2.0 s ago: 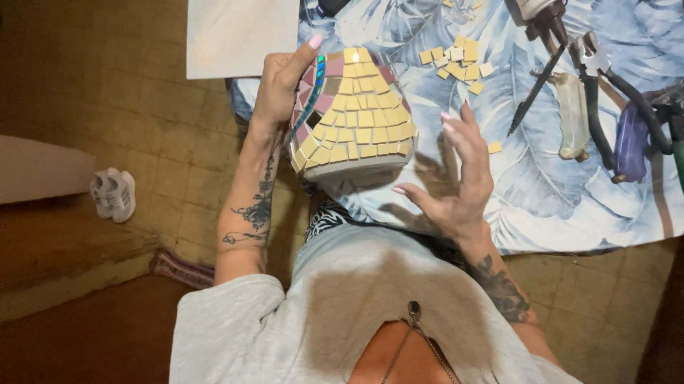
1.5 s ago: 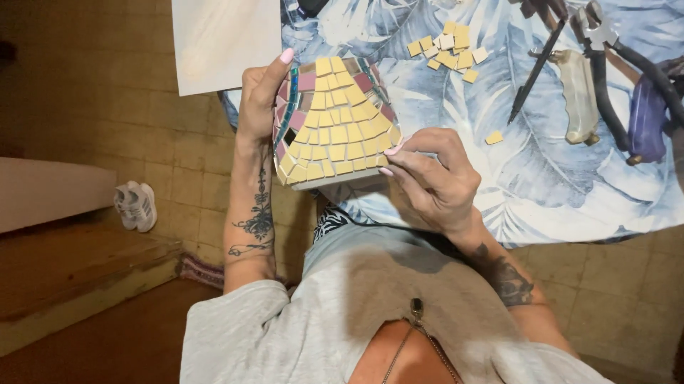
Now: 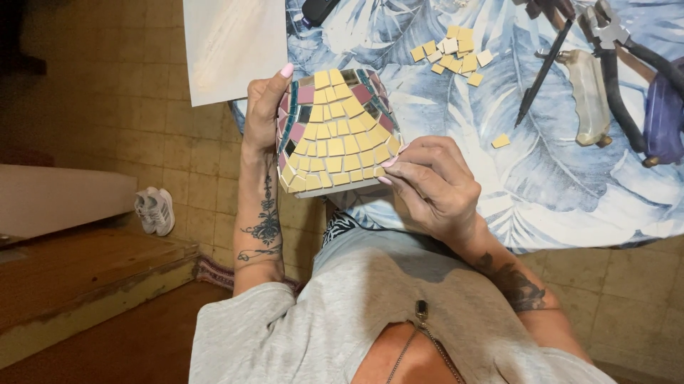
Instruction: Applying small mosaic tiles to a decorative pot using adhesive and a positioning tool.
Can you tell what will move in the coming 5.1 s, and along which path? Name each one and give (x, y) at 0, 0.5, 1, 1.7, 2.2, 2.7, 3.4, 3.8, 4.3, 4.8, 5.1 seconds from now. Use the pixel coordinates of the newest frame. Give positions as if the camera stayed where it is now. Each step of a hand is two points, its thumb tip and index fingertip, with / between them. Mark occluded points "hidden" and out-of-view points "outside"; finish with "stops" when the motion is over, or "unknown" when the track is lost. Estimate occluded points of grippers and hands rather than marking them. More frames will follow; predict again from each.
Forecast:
right hand: (380, 171)/(388, 165) (377, 183)/(392, 170) (372, 176)/(376, 169) (372, 178)/(378, 170) (382, 178)/(388, 166) (383, 175)/(389, 166) (381, 178)/(387, 168) (381, 180)/(387, 169) (380, 180)/(386, 169) (382, 185)/(393, 166) (375, 190)/(395, 164)

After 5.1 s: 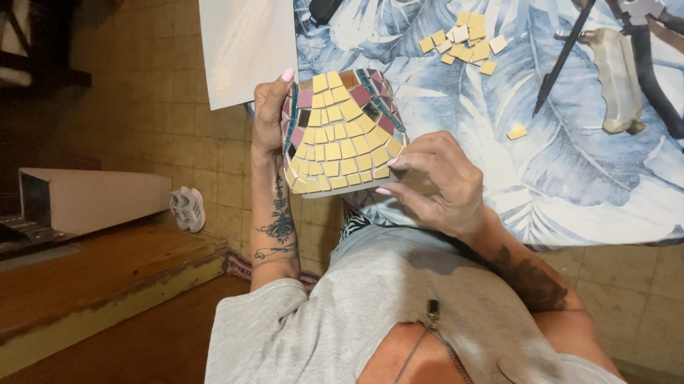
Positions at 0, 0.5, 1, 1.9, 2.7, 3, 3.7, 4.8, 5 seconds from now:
mosaic-tiled pot: (344, 132) (343, 133) (342, 133) (347, 135) (350, 135) (347, 135) (332, 151) (344, 153) (346, 154)
left hand: (293, 76)/(278, 116) (292, 76)/(279, 117) (292, 75)/(278, 116) (294, 76)/(282, 118) (300, 76)/(282, 119) (300, 75)/(288, 119) (299, 85)/(284, 130) (298, 114)/(297, 147) (314, 138)/(320, 138)
right hand: (377, 187)/(396, 160) (378, 180)/(392, 162) (377, 180)/(389, 161) (378, 196)/(389, 176) (390, 189)/(391, 176) (395, 195)/(397, 178) (352, 222)/(359, 200) (396, 183)/(467, 116) (400, 194)/(472, 109)

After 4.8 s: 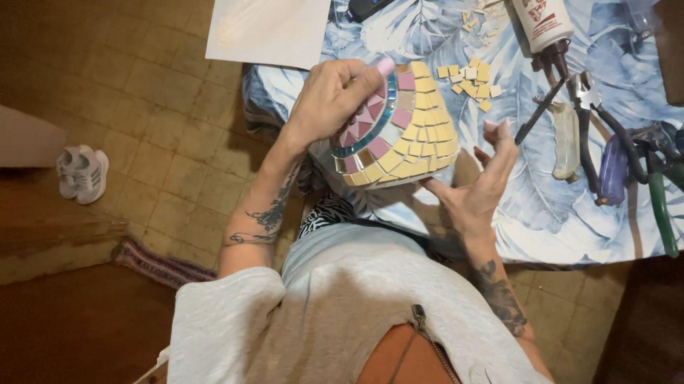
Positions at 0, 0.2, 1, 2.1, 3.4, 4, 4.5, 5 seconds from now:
mosaic-tiled pot: (395, 126) (401, 126) (467, 50) (458, 1) outside outside (411, 4) (402, 4)
left hand: (386, 69)/(356, 105) (397, 95)/(381, 103) (359, 9)/outside outside outside outside (351, 10)/(391, 9) (351, 15)/(378, 24)
right hand: (419, 170)/(507, 123) (431, 177)/(516, 117) (532, 32)/outside (496, 62)/outside outside (445, 34)/outside (435, 39)/outside (422, 36)/outside

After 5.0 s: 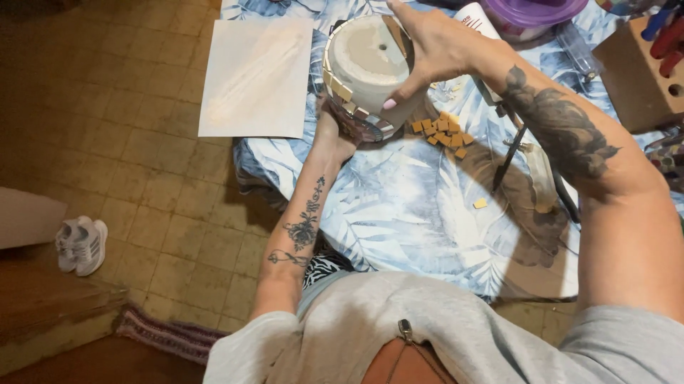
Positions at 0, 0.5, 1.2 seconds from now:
mosaic-tiled pot: (371, 78) (367, 82) (382, 90)
left hand: (328, 89)/(353, 93) (328, 125)/(324, 124) (276, 139)/(280, 161)
right hand: (392, 108)/(386, 13) (384, 125)/(366, 1) (568, 168)/(583, 107)

